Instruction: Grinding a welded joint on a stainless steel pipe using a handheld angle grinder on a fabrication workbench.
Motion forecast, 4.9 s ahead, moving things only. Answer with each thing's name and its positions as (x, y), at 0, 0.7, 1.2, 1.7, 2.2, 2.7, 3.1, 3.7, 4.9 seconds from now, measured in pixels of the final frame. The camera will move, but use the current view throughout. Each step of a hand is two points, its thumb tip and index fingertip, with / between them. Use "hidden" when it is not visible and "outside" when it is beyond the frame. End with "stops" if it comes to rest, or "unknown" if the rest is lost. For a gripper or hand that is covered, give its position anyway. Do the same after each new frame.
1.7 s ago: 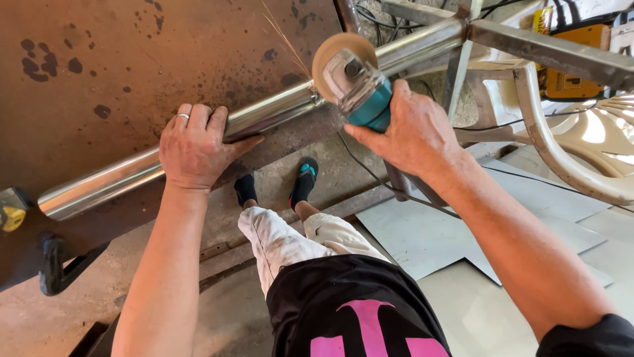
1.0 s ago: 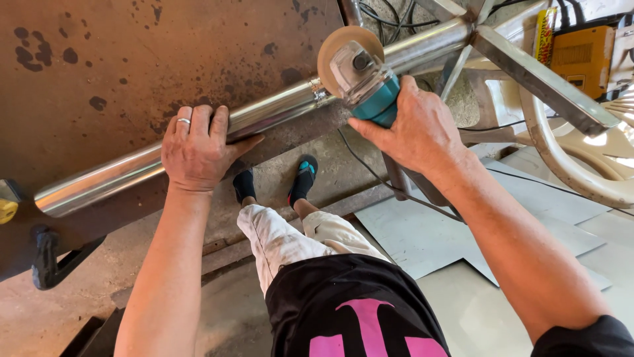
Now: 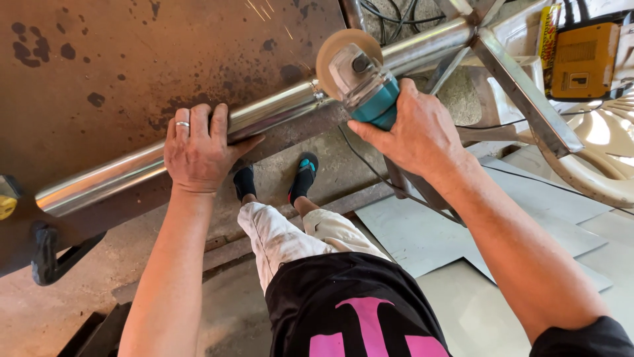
stainless steel pipe with cross-shaped base: (310, 94) (307, 96) (306, 99) (304, 100) (308, 100) (307, 102) (305, 103) (306, 104) (309, 108)
left hand: (257, 133)/(221, 107) (263, 134)/(219, 113) (260, 136)/(218, 112) (260, 137)/(216, 110) (259, 136)/(218, 112) (262, 138)/(217, 109) (266, 138)/(216, 113) (262, 138)/(216, 115) (259, 142)/(216, 122)

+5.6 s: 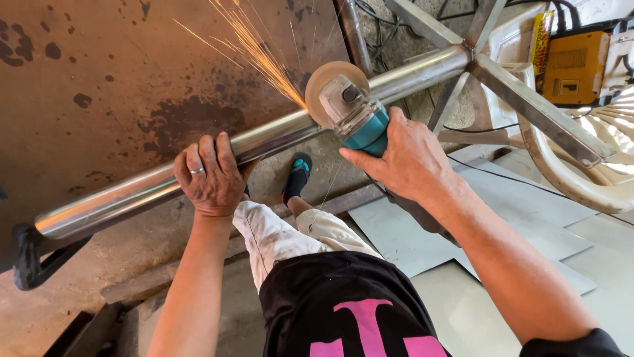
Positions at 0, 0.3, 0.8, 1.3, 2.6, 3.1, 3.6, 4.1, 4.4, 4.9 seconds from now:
teal angle grinder: (367, 131) (386, 129) (381, 122) (376, 118) (376, 111) (376, 119) (384, 121) (379, 123) (374, 120) (375, 119)
stainless steel pipe with cross-shaped base: (306, 123) (315, 120) (317, 103) (313, 102) (314, 103) (312, 102) (315, 102) (313, 103) stops
left hand: (261, 152)/(220, 133) (260, 163)/(228, 136) (269, 141)/(233, 115) stops
right hand: (346, 154)/(389, 130) (360, 152)/(405, 134) (355, 143)/(399, 127) (352, 140)/(397, 122) (352, 134)/(396, 113) (352, 141)/(396, 124) (358, 141)/(402, 124) (355, 146)/(397, 127) stops

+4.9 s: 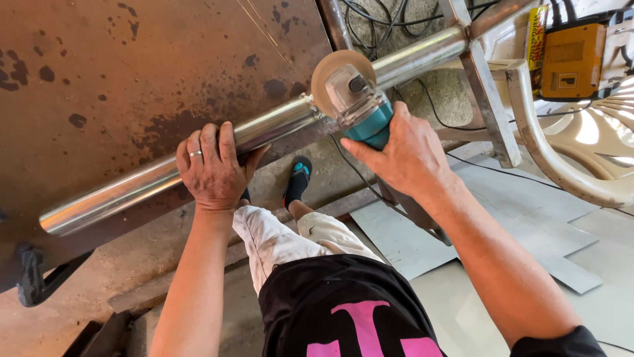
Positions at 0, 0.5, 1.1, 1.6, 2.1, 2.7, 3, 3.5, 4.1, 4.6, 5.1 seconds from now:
teal angle grinder: (369, 121) (367, 119) (363, 123) (371, 122) (365, 122) (362, 124) (363, 121) (407, 161) (437, 242) (405, 234) (369, 190)
stainless steel pipe with cross-shaped base: (304, 109) (305, 112) (301, 115) (309, 116) (305, 117) (301, 118) (302, 116) (315, 108) (314, 108) (320, 95) (325, 100)
left hand: (266, 143)/(224, 121) (268, 146)/(224, 123) (266, 146)/(226, 127) (268, 150)/(229, 130) (266, 146)/(230, 132) (264, 146)/(230, 136) (264, 146)/(229, 138) (263, 147)/(234, 137) (277, 147)/(240, 115) (279, 140)/(250, 113) (274, 148)/(268, 106)
right hand: (346, 145)/(392, 125) (344, 145)/(390, 125) (342, 146)/(387, 126) (349, 145)/(391, 128) (343, 146)/(388, 127) (340, 147)/(386, 128) (342, 144)/(388, 125) (383, 181)/(407, 150) (418, 247)/(426, 240) (392, 231)/(401, 228) (354, 189)/(367, 196)

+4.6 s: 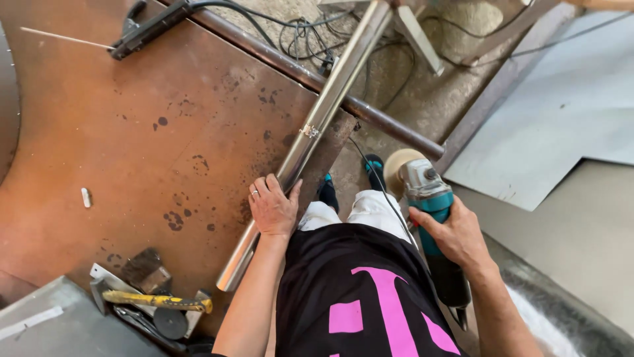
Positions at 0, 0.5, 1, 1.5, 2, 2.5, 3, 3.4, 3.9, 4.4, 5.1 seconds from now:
teal angle grinder: (433, 205) (374, 189) (372, 187) (370, 184) (368, 182) (372, 182) (371, 185) (373, 180) (372, 189) stops
left hand: (300, 182)/(272, 177) (300, 189)/(276, 169) (300, 192)/(276, 170) stops
right hand: (414, 211)/(431, 200) (355, 199)/(380, 192) (354, 193)/(379, 157) (353, 192)/(379, 147) (350, 191)/(374, 148) (354, 190)/(378, 144) (354, 194)/(368, 164) (356, 190)/(378, 146) (355, 197)/(375, 157) (356, 199)/(366, 170) (356, 195)/(377, 158)

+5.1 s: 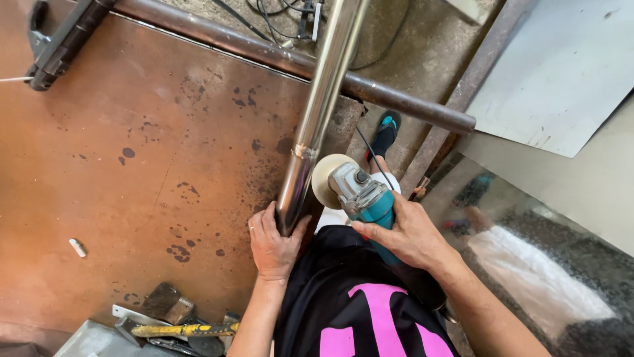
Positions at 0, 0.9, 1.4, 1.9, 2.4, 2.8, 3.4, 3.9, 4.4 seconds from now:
teal angle grinder: (377, 209) (368, 204) (373, 203) (375, 203) (365, 200) (367, 199) (371, 198) (365, 198) (365, 199)
left hand: (307, 218)/(271, 201) (302, 216)/(271, 200) (300, 217)/(271, 199) (294, 214)/(265, 200) (291, 214)/(263, 200) (291, 215)/(263, 200) (290, 215)/(266, 199) (281, 213)/(261, 198) (280, 212)/(261, 197)
right hand: (356, 226)/(378, 167) (349, 224)/(360, 187) (353, 223)/(364, 190) (356, 222)/(376, 171) (347, 221)/(355, 187) (350, 218)/(358, 188) (353, 220)/(361, 187) (346, 221)/(361, 194) (347, 221)/(359, 181)

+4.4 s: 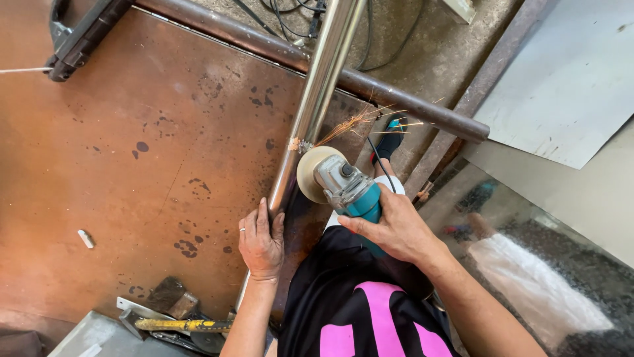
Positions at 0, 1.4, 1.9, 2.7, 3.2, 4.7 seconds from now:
left hand: (281, 213)/(263, 197) (282, 212)/(263, 197) (290, 215)/(260, 200) (300, 224)/(269, 209) (300, 224)/(270, 208) (296, 229)/(268, 210)
right hand: (344, 223)/(357, 184) (347, 217)/(357, 187) (351, 218)/(364, 189) (346, 225)/(369, 170) (347, 224)/(359, 191) (345, 227)/(353, 196)

